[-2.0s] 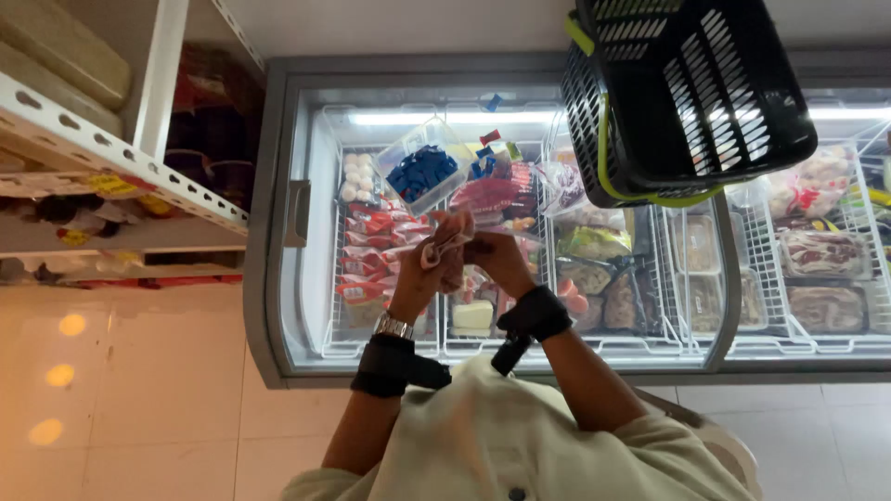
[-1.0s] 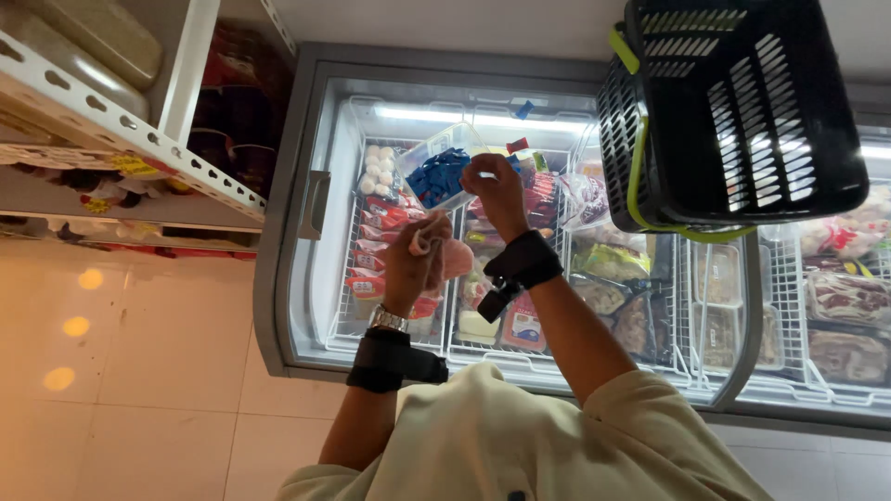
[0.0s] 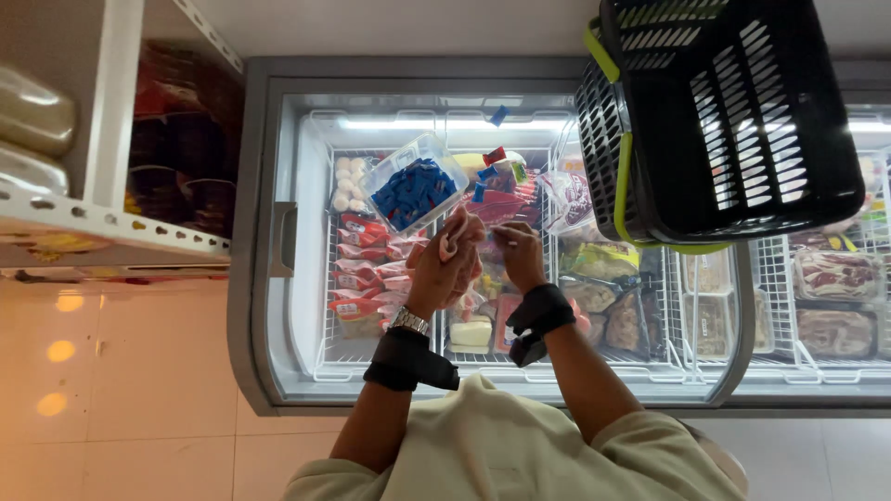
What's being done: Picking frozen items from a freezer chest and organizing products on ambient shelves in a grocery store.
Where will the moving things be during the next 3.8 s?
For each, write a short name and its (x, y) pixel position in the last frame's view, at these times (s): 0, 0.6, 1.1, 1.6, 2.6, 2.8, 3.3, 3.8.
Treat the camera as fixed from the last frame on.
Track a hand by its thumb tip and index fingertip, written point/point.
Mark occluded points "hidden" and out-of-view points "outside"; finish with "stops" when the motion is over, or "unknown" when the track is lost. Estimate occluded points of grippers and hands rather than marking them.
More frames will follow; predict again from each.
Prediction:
pink cloth: (458, 248) (470, 284) (488, 298) (518, 302) (439, 273) (438, 285) (479, 294) (498, 291)
blue wrapped candy: (477, 192) (477, 192) (477, 192) (476, 201) (474, 219) (488, 252) hidden hidden
left hand: (468, 250)/(463, 220) (465, 287)/(472, 265) (478, 284)/(474, 276) (521, 292)/(509, 276) (439, 267)/(428, 233) (437, 279)/(433, 249) (470, 294)/(483, 272) (491, 282)/(488, 261)
right hand: (498, 234)/(496, 226) (482, 283)/(479, 274) (514, 261)/(515, 254) (547, 217)/(539, 202) (475, 237)/(467, 213) (484, 256)/(477, 241) (484, 292)/(485, 277) (526, 260)/(527, 249)

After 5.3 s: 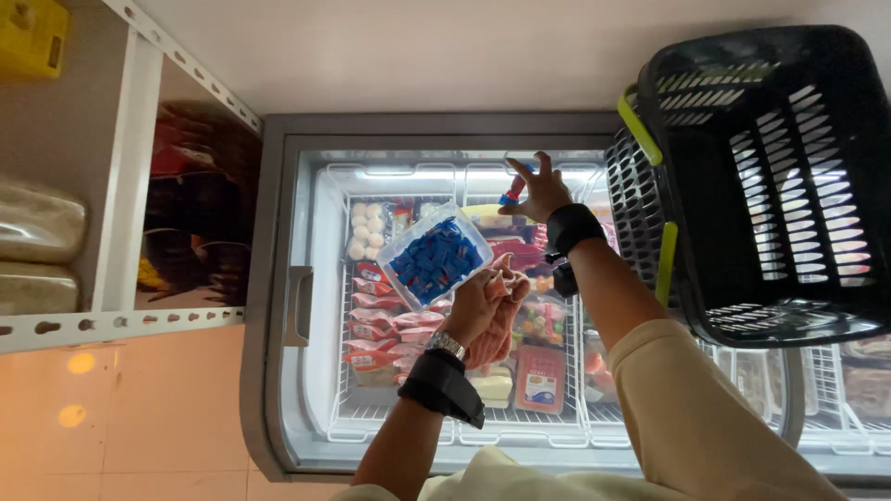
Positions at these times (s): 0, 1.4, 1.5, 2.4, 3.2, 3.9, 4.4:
pink cloth: (497, 309) (483, 357) (482, 361) (461, 359) (453, 352) (465, 365) (468, 371)
red wrapped candy: (517, 185) hidden hidden (509, 313) hidden hidden hidden
blue wrapped candy: (525, 167) (518, 332) (511, 332) (484, 317) (480, 323) hidden hidden
left hand: (505, 289)/(500, 276) (491, 333)/(487, 317) (478, 333)/(480, 314) (455, 319)/(451, 304) (452, 317)/(451, 301) (471, 338)/(456, 336) (464, 333)/(459, 318)
right hand: (506, 218)/(509, 159) (501, 329)/(506, 307) (498, 326)/(503, 312) (493, 315)/(500, 305) (490, 316)/(484, 291) (481, 332)/(475, 304) (482, 249)/(480, 232)

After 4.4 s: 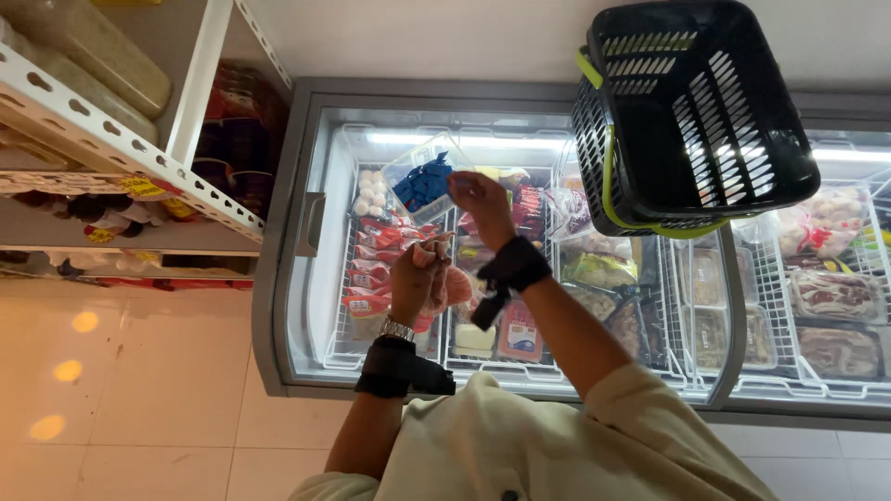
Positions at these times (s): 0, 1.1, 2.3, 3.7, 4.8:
clear plastic tub of candies: (425, 180) (425, 180) (425, 180) (417, 196) (493, 230)
pink cloth: (443, 276) (452, 291) (452, 271) (435, 263) (435, 263)
red wrapped candy: hidden (467, 267) (411, 186) (420, 199) (455, 239)
green and white wrapped candy: (488, 200) (488, 200) hidden (432, 191) (487, 226)
left hand: (440, 259)/(436, 246) (446, 267)/(444, 261) (448, 272)/(453, 256) (393, 233)/(389, 227) (447, 268)/(433, 259)
right hand: (456, 188)/(454, 175) (474, 268)/(469, 263) (462, 275)/(463, 267) (460, 222)/(461, 213) (631, 206)/(647, 170)

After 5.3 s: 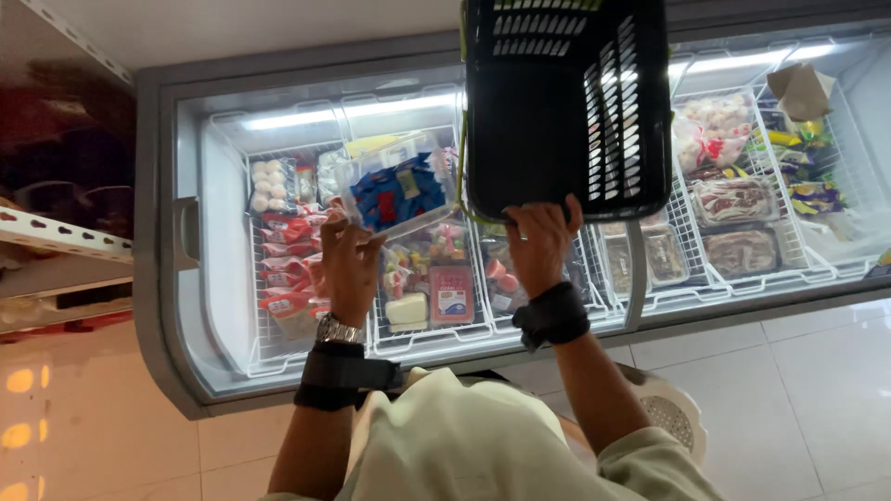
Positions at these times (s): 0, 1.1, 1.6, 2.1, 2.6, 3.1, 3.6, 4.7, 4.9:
clear plastic tub of candies: (398, 191) (288, 257) outside outside outside outside outside outside outside
black shopping basket with green handles: (567, 104) (490, 82) (287, 208) hidden hidden hidden hidden hidden hidden
red wrapped candy: (386, 206) (281, 276) outside outside outside outside outside outside outside
green and white wrapped candy: (408, 182) (306, 245) (52, 340) outside outside outside outside outside outside
left hand: (380, 237)/(366, 234) (297, 303)/(284, 306) (28, 406)/(7, 413) outside outside outside outside outside outside
right hand: (510, 223)/(509, 212) (459, 184)/(464, 152) (116, 364)/(98, 317) outside outside outside outside outside outside

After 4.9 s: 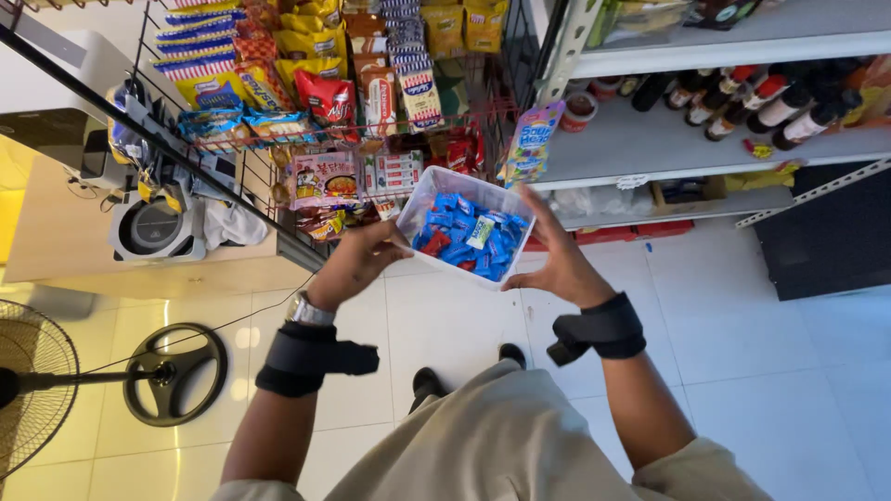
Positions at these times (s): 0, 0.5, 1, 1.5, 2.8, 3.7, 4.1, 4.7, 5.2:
clear plastic tub of candies: (466, 228) (471, 114) (448, 33) (446, 21) (449, 37) stops
red wrapped candy: (434, 242) (445, 115) (430, 52) (430, 21) (420, 41) hidden hidden hidden hidden
green and white wrapped candy: (480, 232) (474, 139) hidden hidden hidden hidden hidden hidden hidden
left hand: (407, 255)/(400, 249) (446, 181)/(415, 105) (431, 99)/(398, 55) (435, 109)/(406, 62) (439, 182)/(433, 163) (277, 239)/(285, 238) (241, 259)/(261, 252) (322, 270)/(326, 254) (385, 278)/(382, 266)
right hand: (503, 286)/(525, 193) (489, 165)/(506, 143) (463, 82)/(474, 65) (457, 58)/(469, 37) (451, 159)/(449, 156) (407, 195)/(394, 196) (408, 218)/(397, 223) (457, 241)/(443, 222) (514, 235)/(494, 250)

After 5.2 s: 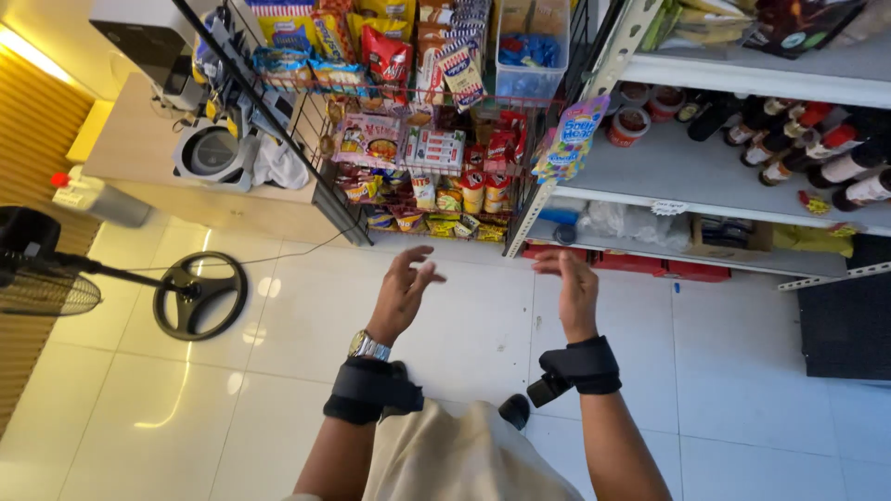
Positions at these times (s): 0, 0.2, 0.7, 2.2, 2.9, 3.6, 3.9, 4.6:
left hand: (430, 265)/(429, 252) (390, 259)/(399, 249) (316, 231)/(331, 253) (608, 151)/(611, 140) (793, 126)/(811, 104) outside outside outside
right hand: (567, 254)/(541, 264) (545, 241)/(520, 259) (474, 220)/(460, 235) (746, 202)/(712, 218) outside outside outside outside

